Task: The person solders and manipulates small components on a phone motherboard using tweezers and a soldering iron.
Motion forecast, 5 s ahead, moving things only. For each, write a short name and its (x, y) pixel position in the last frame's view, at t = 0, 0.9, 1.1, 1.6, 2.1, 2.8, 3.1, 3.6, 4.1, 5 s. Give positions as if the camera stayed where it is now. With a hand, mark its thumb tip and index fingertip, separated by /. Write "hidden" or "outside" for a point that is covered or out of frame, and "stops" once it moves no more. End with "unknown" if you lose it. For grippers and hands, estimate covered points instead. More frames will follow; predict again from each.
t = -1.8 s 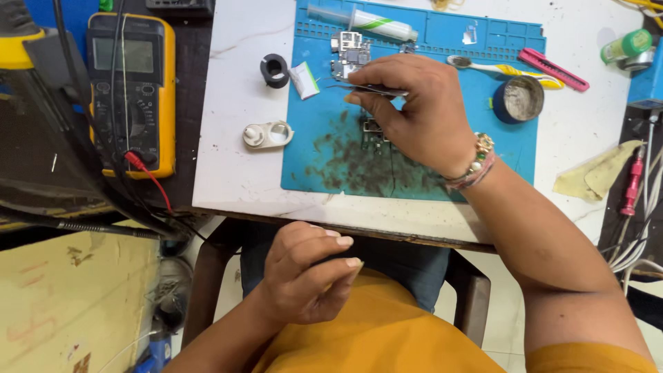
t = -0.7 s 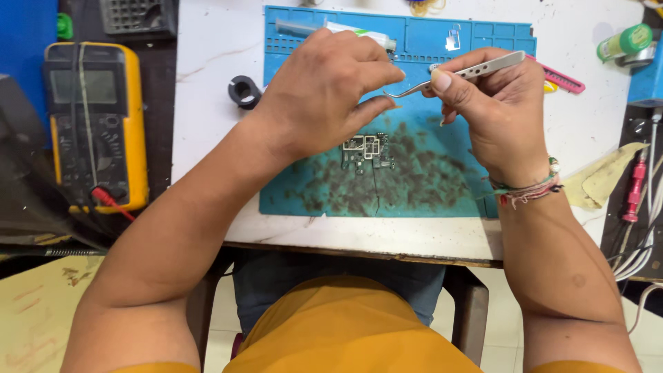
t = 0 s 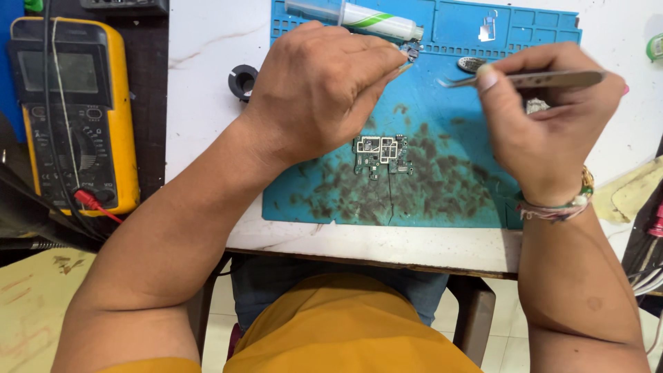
curved metal tweezers: (523, 80) (540, 66) (517, 73) (500, 76) (497, 77) (508, 74) (477, 95) (462, 122) (443, 133) (445, 136)
left hand: (388, 71)/(393, 69) (397, 74)/(384, 72) (401, 81)/(386, 78) (406, 87)/(388, 87) (409, 88)/(385, 87) (383, 71)/(384, 55) (377, 77)/(380, 62) (354, 147)/(364, 119) (353, 163)/(359, 120) (358, 163)/(360, 120)
right hand: (484, 67)/(495, 77) (486, 66)/(501, 49) (466, 79)/(477, 64) (446, 83)/(459, 70) (441, 83)/(456, 74) (449, 80)/(467, 71) (421, 107)/(439, 101) (411, 133)/(425, 127) (397, 140)/(409, 133) (399, 142)/(410, 133)

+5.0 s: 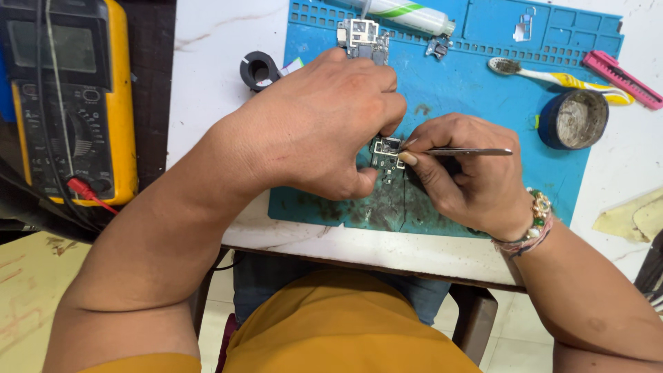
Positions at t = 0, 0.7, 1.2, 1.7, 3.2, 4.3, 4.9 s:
left hand: (364, 174)/(369, 131) (366, 176)/(376, 131) (366, 175)/(375, 132) (365, 175)/(374, 130) (366, 176)/(376, 131) (369, 168)/(381, 131) (367, 173)/(387, 133)

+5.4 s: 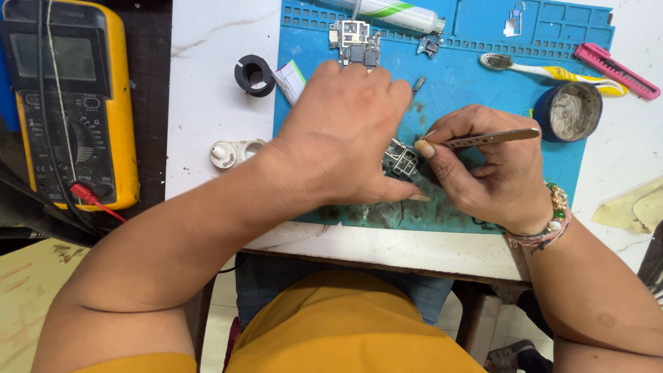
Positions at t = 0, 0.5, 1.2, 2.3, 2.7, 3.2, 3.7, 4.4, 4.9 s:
curved metal tweezers: (480, 140) (486, 135) (485, 137) (473, 136) (468, 137) (463, 137) (463, 138) (458, 126) (461, 129)
left hand: (409, 193)/(381, 113) (384, 182)/(393, 116) (369, 179)/(389, 115) (374, 180)/(385, 123) (374, 181)/(384, 124) (376, 182)/(388, 125) stops

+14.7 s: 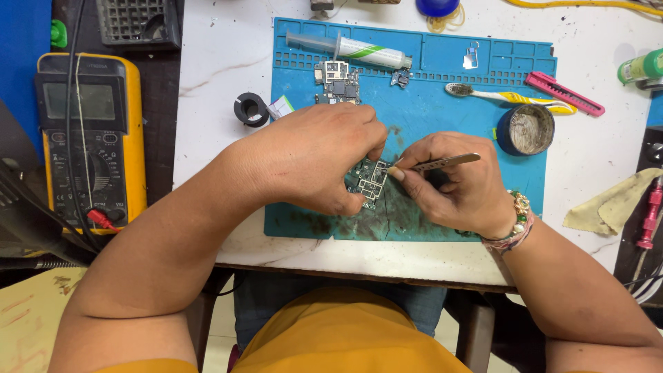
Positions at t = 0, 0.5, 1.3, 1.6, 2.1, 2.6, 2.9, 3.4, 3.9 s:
curved metal tweezers: (436, 165) (436, 164) (468, 127) (490, 116) (493, 116) (475, 128) (470, 130) stops
left hand: (352, 203)/(365, 156) (352, 203)/(366, 156) (397, 157)/(387, 148) (404, 140)/(376, 138) (399, 130)/(393, 121) (399, 146)/(379, 136) (400, 152)/(378, 139) (399, 143)/(374, 142) (397, 169)/(378, 145)
right hand: (400, 174)/(409, 167) (399, 176)/(409, 169) (433, 136)/(437, 130) (461, 115)/(464, 117) (459, 118)/(466, 113) (442, 135)/(450, 129) (436, 138)/(443, 128) (434, 141)/(440, 131) (432, 143)/(438, 133)

